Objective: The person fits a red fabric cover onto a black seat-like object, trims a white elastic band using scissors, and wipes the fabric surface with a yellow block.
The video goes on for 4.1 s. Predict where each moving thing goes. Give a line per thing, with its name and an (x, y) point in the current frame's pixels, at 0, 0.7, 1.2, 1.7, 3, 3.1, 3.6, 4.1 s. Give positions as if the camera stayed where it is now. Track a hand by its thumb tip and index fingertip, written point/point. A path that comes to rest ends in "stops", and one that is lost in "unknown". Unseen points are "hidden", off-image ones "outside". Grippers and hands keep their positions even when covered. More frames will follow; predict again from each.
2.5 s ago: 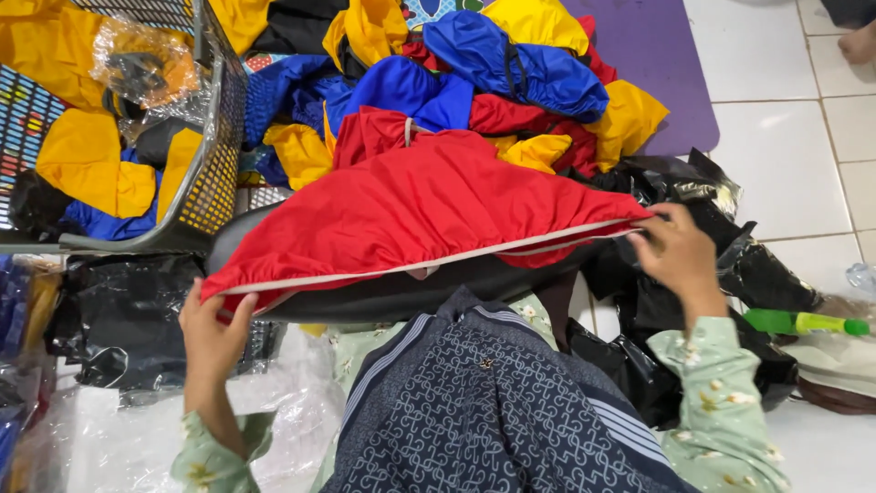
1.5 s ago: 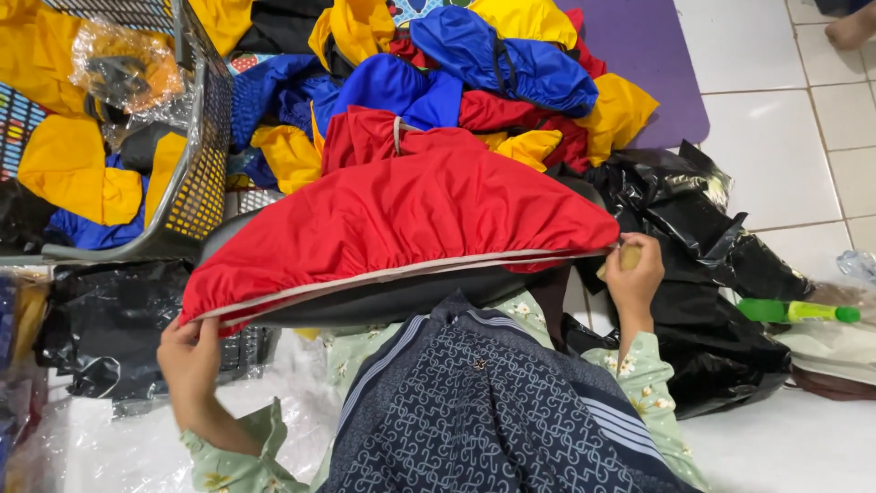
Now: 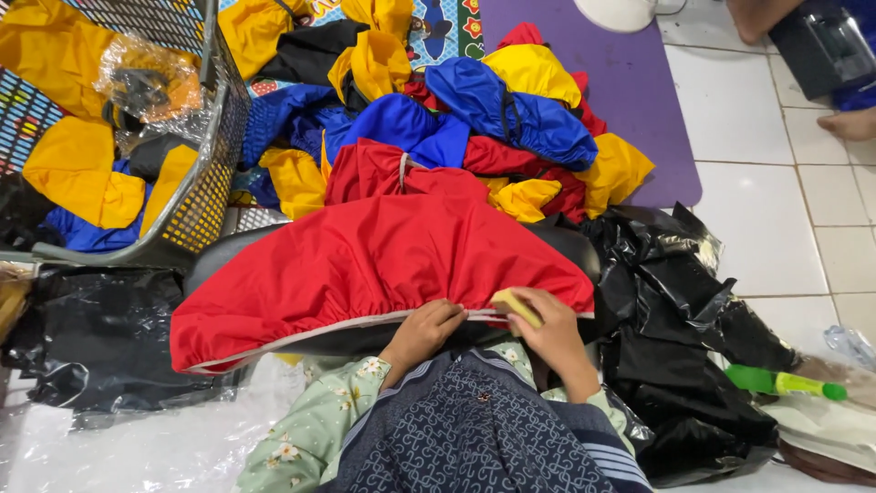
yellow sponge block: (515, 305) (591, 263) (552, 241) (530, 224) (460, 282) (453, 281) (420, 233) (333, 206)
left hand: (458, 319)/(466, 311) (448, 324)/(455, 317) (449, 322)/(456, 318) (455, 327)/(458, 324) (461, 295)/(463, 271) (455, 287)/(453, 270) (423, 245)/(411, 240) (345, 219)/(333, 212)
right hand: (515, 312)/(521, 287) (584, 273)/(586, 258) (545, 253)/(546, 236) (519, 236)/(522, 219) (435, 319)/(440, 315) (438, 320)/(441, 317) (443, 320)/(439, 315) (442, 321)/(436, 312)

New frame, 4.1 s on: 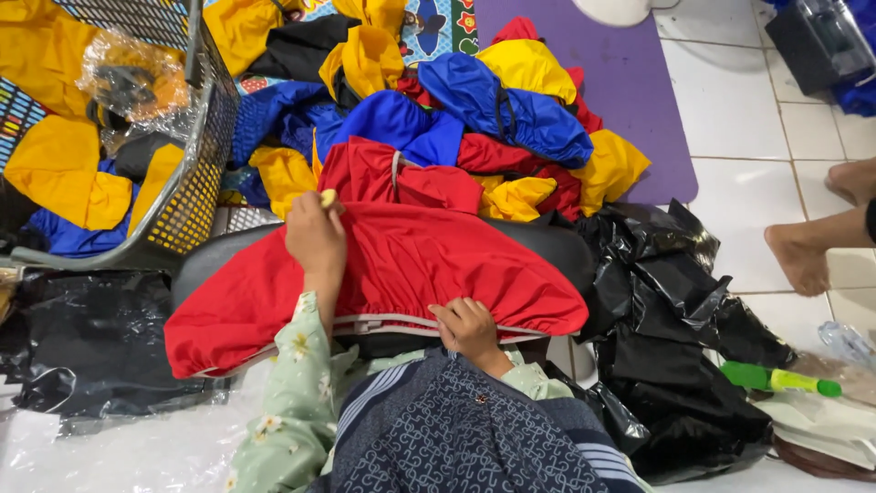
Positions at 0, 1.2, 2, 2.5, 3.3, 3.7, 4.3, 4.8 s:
red fabric cover with white elastic: (383, 267) (385, 257) (388, 268) (391, 264) (406, 268) (401, 268) (406, 266) (411, 262)
yellow sponge block: (327, 200) (351, 283) (300, 263) (327, 319) (207, 306) (260, 348) (261, 364) (237, 319)
left hand: (339, 214)/(327, 206) (359, 292)/(341, 288) (297, 261)/(278, 268) (321, 321)/(305, 313) (214, 311)/(199, 317) (261, 353)/(249, 331) (260, 374)/(258, 358) (255, 333)/(223, 314)
right hand: (438, 317)/(432, 308) (375, 341)/(368, 322) (375, 343)/(363, 320) (376, 341)/(362, 318) (377, 341)/(367, 316) (376, 341)/(367, 317) (380, 338)/(371, 314) (374, 334)/(368, 283)

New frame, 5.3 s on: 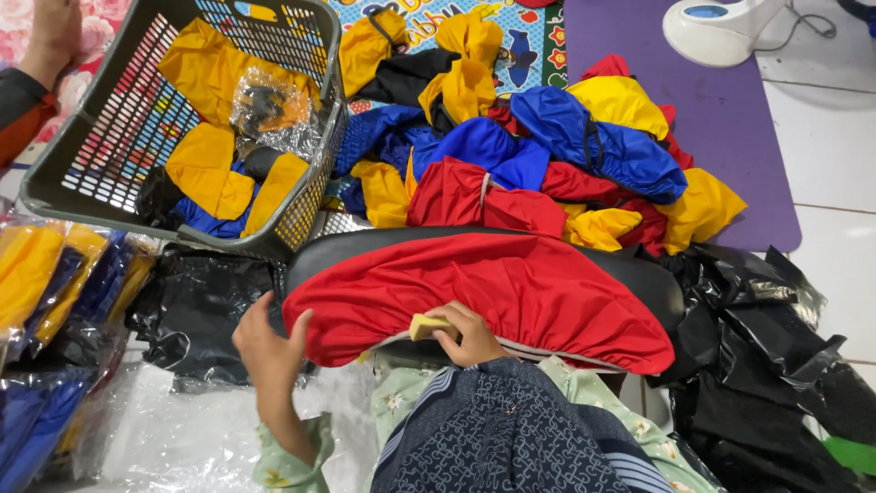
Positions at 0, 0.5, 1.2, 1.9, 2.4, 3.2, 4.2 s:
red fabric cover with white elastic: (479, 281) (485, 283) (461, 289) (508, 277) (603, 184) (492, 225) (463, 262)
yellow sponge block: (431, 327) (432, 347) (429, 353) (465, 360) (750, 263) (687, 329) (685, 333)
left hand: (316, 312)/(277, 293) (325, 348)/(308, 326) (262, 341)/(267, 329) (494, 314)/(442, 319) (375, 211)/(340, 182) (365, 287)/(369, 276) (489, 317)/(506, 287)
right hand: (436, 331)/(425, 313) (447, 331)/(428, 337) (420, 358)/(399, 340) (464, 312)/(473, 307) (740, 238)/(802, 216) (678, 300)/(692, 289) (696, 342)/(709, 321)

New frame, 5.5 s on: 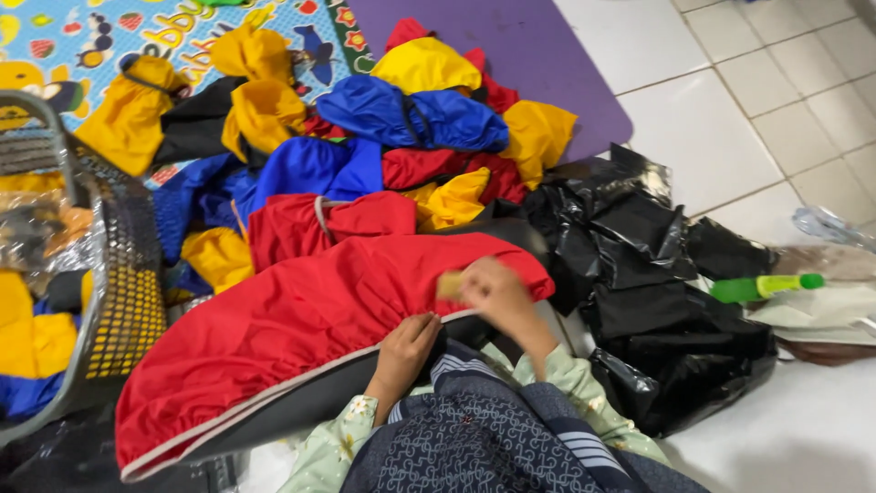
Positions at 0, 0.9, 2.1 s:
yellow sponge block: (453, 286) (411, 315) (356, 308)
left hand: (437, 324)/(436, 318) (395, 361)/(396, 348) (399, 373)/(385, 373)
right hand: (467, 283)/(470, 282) (429, 308)/(434, 306) (369, 299)/(363, 296)

